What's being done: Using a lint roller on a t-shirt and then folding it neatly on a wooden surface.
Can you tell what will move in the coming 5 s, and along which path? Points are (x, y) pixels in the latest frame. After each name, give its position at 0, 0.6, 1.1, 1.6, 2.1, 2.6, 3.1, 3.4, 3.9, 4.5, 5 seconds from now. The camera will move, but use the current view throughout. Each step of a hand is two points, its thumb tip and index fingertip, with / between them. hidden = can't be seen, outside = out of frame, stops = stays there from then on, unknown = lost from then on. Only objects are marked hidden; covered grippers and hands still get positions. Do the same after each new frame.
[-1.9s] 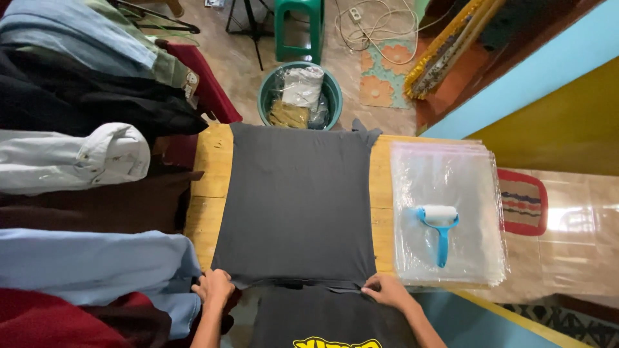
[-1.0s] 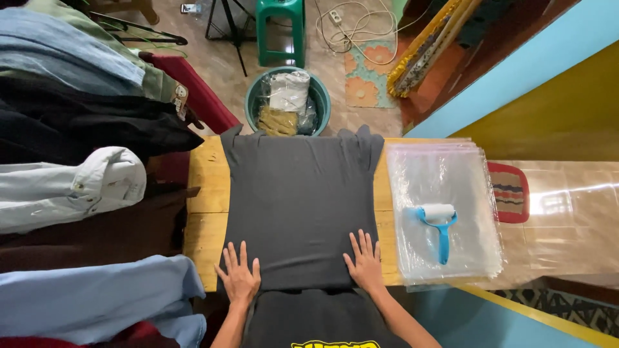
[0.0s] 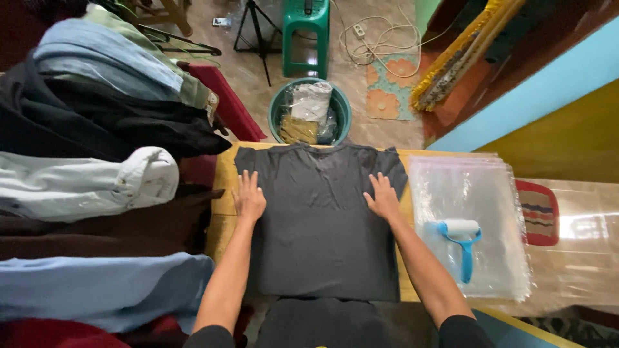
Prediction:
dark gray t-shirt: (324, 222) (317, 218) (318, 219) (317, 216) (318, 217) (316, 218) (315, 209) (310, 207) (318, 206) (314, 209) (320, 205)
left hand: (259, 192)/(254, 175) (238, 169)/(223, 169) (230, 161)/(221, 159) (229, 169)/(209, 169) (221, 158)/(218, 163) (218, 164)/(202, 160) (260, 170)/(236, 153) (254, 154)/(234, 141) (277, 184)/(261, 167) (244, 165)/(227, 152) (287, 186)/(273, 168)
right hand: (366, 196)/(372, 177) (364, 191)/(385, 175) (366, 191)/(387, 176) (367, 190)/(388, 175) (366, 192)/(388, 176) (365, 190)/(386, 174) (363, 189)/(384, 173) (362, 186)/(385, 171) (362, 183)/(384, 167) (362, 184)/(384, 168) (371, 207)/(378, 191)

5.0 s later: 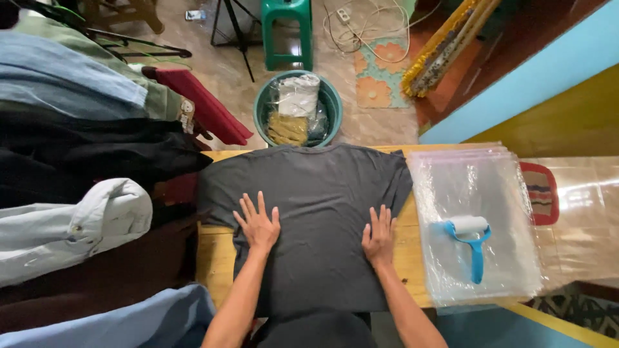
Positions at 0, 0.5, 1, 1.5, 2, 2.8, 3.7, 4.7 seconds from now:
dark gray t-shirt: (312, 226) (293, 245) (293, 242) (284, 241) (286, 236) (289, 231) (288, 242) (288, 242)
blue lint roller: (473, 240) (473, 240) (473, 240) (473, 240) (473, 240) (473, 240) (461, 249) (322, 174)
left hand: (275, 210)/(258, 192) (259, 228)/(234, 210) (291, 230)/(269, 210) (354, 205)/(348, 184) (373, 194)/(363, 173) (404, 180)/(381, 155) (335, 236)/(315, 214) (323, 176)/(326, 180)
right hand: (367, 224)/(372, 207) (385, 215)/(392, 205) (397, 212)/(408, 204) (379, 212)/(385, 213) (380, 214)/(391, 212) (378, 242)/(382, 223) (452, 257)/(463, 255) (347, 243)/(361, 214)

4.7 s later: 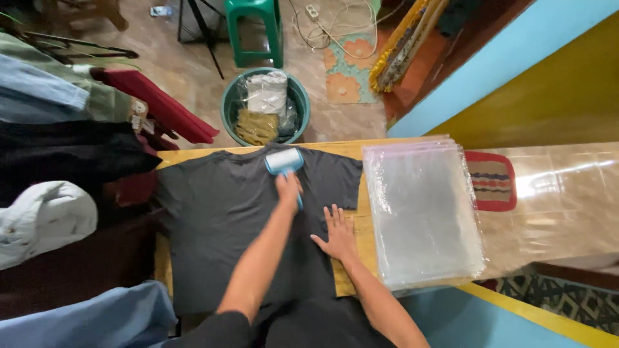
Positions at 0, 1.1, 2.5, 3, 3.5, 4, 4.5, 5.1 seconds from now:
dark gray t-shirt: (251, 232) (251, 232) (268, 273) (263, 268) (269, 256) (275, 241) (263, 218) (274, 215)
blue lint roller: (287, 171) (338, 200) (237, 237) (196, 211) (251, 183) (239, 205) (209, 169) (211, 161)
left hand: (291, 173)/(294, 177) (336, 191)/(338, 193) (238, 234)/(251, 241) (206, 207)/(211, 207) (257, 188)/(256, 187) (245, 213)/(239, 215) (218, 178)/(212, 180) (221, 172)/(216, 172)
right hand: (313, 237)/(326, 209) (332, 260)/(334, 233) (290, 241)/(295, 213) (300, 236)/(306, 213) (313, 237)/(324, 215) (312, 213)/(317, 189) (296, 174)/(312, 155) (306, 188)/(322, 169)

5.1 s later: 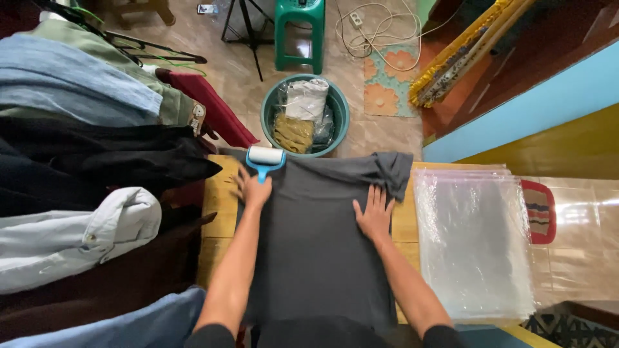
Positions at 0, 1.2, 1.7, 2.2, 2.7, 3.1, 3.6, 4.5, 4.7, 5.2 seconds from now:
blue lint roller: (263, 167) (258, 253) (256, 277) (265, 288) (259, 265) (338, 234) (369, 171) (319, 242) (289, 275) (353, 305)
left hand: (270, 178)/(263, 177) (262, 271)/(255, 267) (260, 294)/(254, 291) (274, 298)/(266, 298) (272, 274)/(266, 284) (347, 248)/(342, 243) (368, 173)/(367, 175) (303, 252)/(305, 245) (271, 291)/(274, 283) (343, 317)/(335, 308)
right hand: (354, 204)/(372, 186) (367, 282)/(384, 262) (369, 304)/(386, 283) (372, 298)/(391, 277) (373, 284)/(390, 267) (371, 284)/(388, 266) (370, 286)/(389, 267) (374, 286)/(389, 267) (373, 286)/(389, 268) (379, 312)/(393, 294)

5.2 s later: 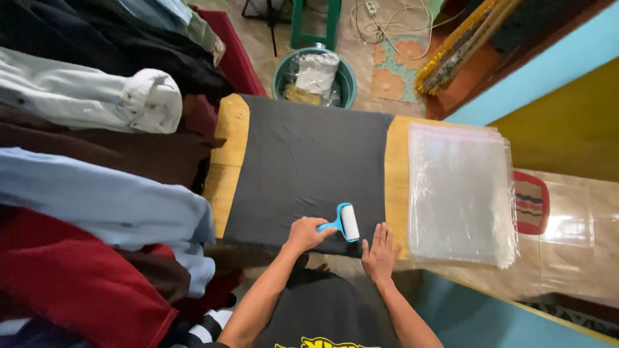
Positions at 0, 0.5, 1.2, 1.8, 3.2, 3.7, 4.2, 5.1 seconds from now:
blue lint roller: (339, 224) (230, 253) (253, 233) (268, 134) (265, 107) (258, 202) (378, 133) (339, 241)
left hand: (330, 231)/(324, 228) (228, 263)/(226, 264) (255, 245)/(254, 245) (271, 147)/(264, 147) (269, 116)/(264, 124) (271, 217)/(265, 221) (383, 149)/(373, 142) (326, 251)/(323, 245)
right hand: (364, 243)/(379, 226) (368, 246)/(382, 230) (366, 233)/(380, 215) (361, 178)/(371, 163) (353, 226)/(369, 199) (357, 236)/(373, 212) (366, 243)/(381, 219) (375, 262)/(389, 241)

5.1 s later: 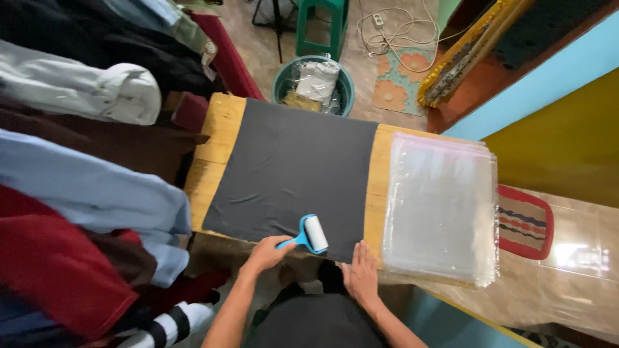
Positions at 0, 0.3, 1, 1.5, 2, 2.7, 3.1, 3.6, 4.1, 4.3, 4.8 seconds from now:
blue lint roller: (305, 238) (237, 256) (218, 237) (274, 131) (246, 213) (242, 165) (219, 234) (261, 221) (269, 232) (322, 238) (201, 227)
left hand: (290, 245)/(290, 240) (225, 268)/(223, 266) (214, 253)/(220, 257) (271, 144)/(270, 143) (247, 227)/(248, 228) (239, 180)/(240, 183) (218, 252)/(217, 252) (252, 232)/(250, 233) (259, 249)/(257, 251) (310, 244)/(306, 247) (205, 243)/(207, 248)
right hand: (343, 264)/(359, 244) (342, 250)/(362, 236) (334, 235)/(351, 218) (333, 227)/(348, 208) (334, 228)/(348, 209) (335, 234)/(347, 215) (343, 250)/(357, 232) (347, 251)/(360, 236) (340, 257)/(340, 251) (334, 266)/(337, 264) (343, 256)/(350, 258)

